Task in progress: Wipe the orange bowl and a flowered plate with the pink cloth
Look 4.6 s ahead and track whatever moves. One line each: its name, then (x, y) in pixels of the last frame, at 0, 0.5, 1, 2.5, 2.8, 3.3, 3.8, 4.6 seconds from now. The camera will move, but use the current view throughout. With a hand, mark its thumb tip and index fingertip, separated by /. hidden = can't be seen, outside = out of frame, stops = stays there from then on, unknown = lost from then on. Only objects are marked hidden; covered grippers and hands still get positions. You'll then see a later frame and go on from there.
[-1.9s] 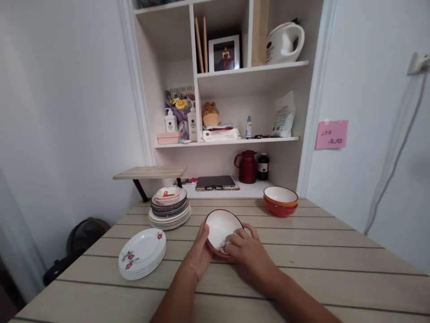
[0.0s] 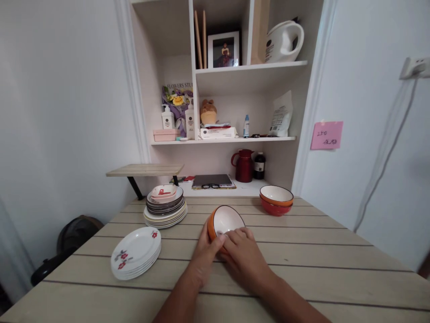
left hand: (225, 235)/(216, 214) (213, 227)/(221, 222) (224, 236)/(218, 217) (222, 237)/(216, 217) (212, 226)/(212, 215) (216, 229)/(211, 214) (220, 236)/(214, 214) (219, 230)/(213, 214)
right hand: (224, 251)/(218, 246) (231, 252)/(220, 247) (225, 256)/(219, 248) (235, 245)/(225, 244) (233, 255)/(218, 248) (227, 256)/(218, 244) (235, 245)/(225, 246) (226, 254)/(219, 239)

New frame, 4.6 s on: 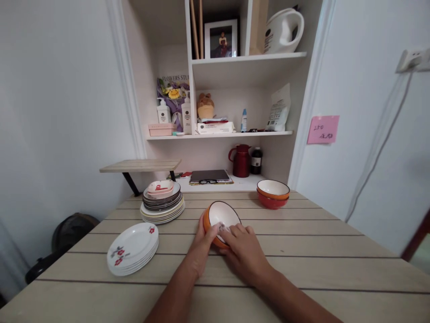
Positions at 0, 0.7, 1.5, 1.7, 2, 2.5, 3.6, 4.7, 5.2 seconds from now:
left hand: (217, 223)/(210, 208) (203, 216)/(211, 209) (224, 236)/(214, 210) (222, 237)/(215, 211) (219, 236)/(216, 210) (212, 221)/(216, 212) (218, 229)/(213, 210) (210, 221)/(212, 210) (219, 226)/(211, 210)
right hand: (223, 247)/(216, 232) (227, 249)/(215, 239) (222, 245)/(220, 236) (221, 244)/(222, 243) (227, 246)/(220, 233) (219, 246)/(216, 235) (224, 249)/(224, 237) (226, 241)/(220, 242) (223, 246)/(217, 241)

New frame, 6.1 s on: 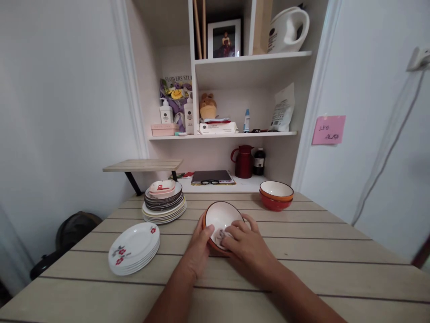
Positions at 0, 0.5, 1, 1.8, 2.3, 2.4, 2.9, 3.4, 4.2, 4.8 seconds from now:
left hand: (215, 224)/(213, 209) (220, 226)/(211, 209) (209, 220)/(202, 207) (216, 224)/(208, 208) (211, 219)/(205, 205) (216, 221)/(205, 205) (218, 221)/(205, 205) (216, 226)/(209, 206) (217, 221)/(207, 207) (207, 218)/(201, 206)

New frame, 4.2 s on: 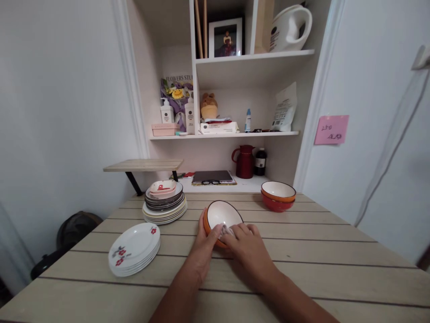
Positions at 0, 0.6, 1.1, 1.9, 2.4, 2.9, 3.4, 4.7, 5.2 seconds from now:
left hand: (219, 223)/(208, 207) (208, 219)/(202, 207) (219, 228)/(211, 208) (217, 228)/(210, 210) (207, 217)/(204, 206) (222, 226)/(213, 206) (207, 219)/(209, 208) (219, 226)/(213, 208) (218, 231)/(218, 212)
right hand: (229, 243)/(222, 242) (224, 243)/(220, 242) (223, 246)/(220, 241) (223, 247)/(221, 248) (224, 248)/(222, 244) (225, 242)/(226, 244) (226, 244)/(222, 243) (227, 249)/(219, 243) (226, 260)/(222, 239)

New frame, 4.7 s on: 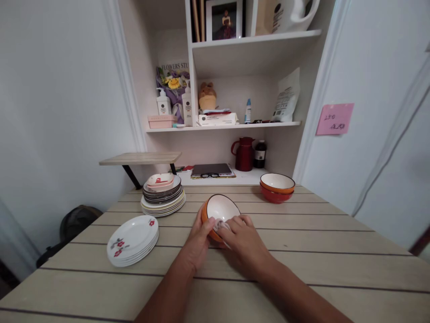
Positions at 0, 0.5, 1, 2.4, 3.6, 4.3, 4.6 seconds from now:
orange bowl with white inside: (221, 218) (220, 220) (224, 223) (230, 219) (220, 215) (222, 216) (240, 222)
pink cloth: (221, 225) (224, 228) (233, 237) (238, 238) (236, 236) (238, 236) (245, 246)
left hand: (216, 217)/(211, 200) (215, 222)/(216, 204) (210, 221)/(221, 215) (236, 245)/(248, 228) (232, 232)/(237, 228) (234, 234)/(238, 230) (244, 241)/(247, 240)
right hand: (225, 240)/(216, 233) (224, 250)/(220, 230) (255, 202)/(246, 195) (245, 207)/(243, 199) (237, 220)/(237, 202) (238, 221)/(239, 201) (249, 213)/(246, 199)

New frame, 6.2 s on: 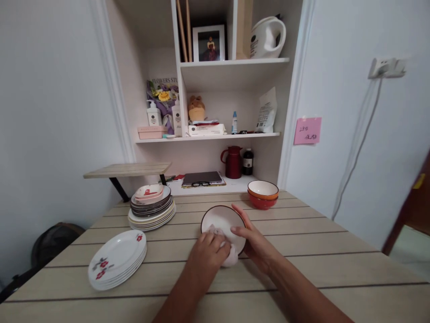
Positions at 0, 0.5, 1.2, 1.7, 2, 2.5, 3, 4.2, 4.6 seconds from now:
orange bowl with white inside: (224, 231) (220, 227) (224, 231) (220, 227) (216, 227) (222, 230) (226, 230) (216, 225) (213, 227)
pink cloth: (226, 249) (222, 242) (229, 251) (228, 246) (229, 245) (230, 252) (235, 255) (228, 244) (229, 245)
left hand: (226, 249)/(230, 246) (224, 246)/(229, 241) (224, 249)/(230, 247) (223, 245)/(228, 241) (222, 246)/(229, 238) (225, 247)/(229, 245) (228, 250)/(234, 247) (218, 243)/(226, 235) (220, 246)/(227, 236)
right hand: (233, 227)/(232, 205) (228, 230)/(233, 204) (232, 221)/(228, 211) (230, 230)/(232, 206) (228, 224)/(223, 210) (233, 226)/(230, 209) (234, 223)/(231, 211) (230, 228)/(228, 206) (226, 228)/(222, 210)

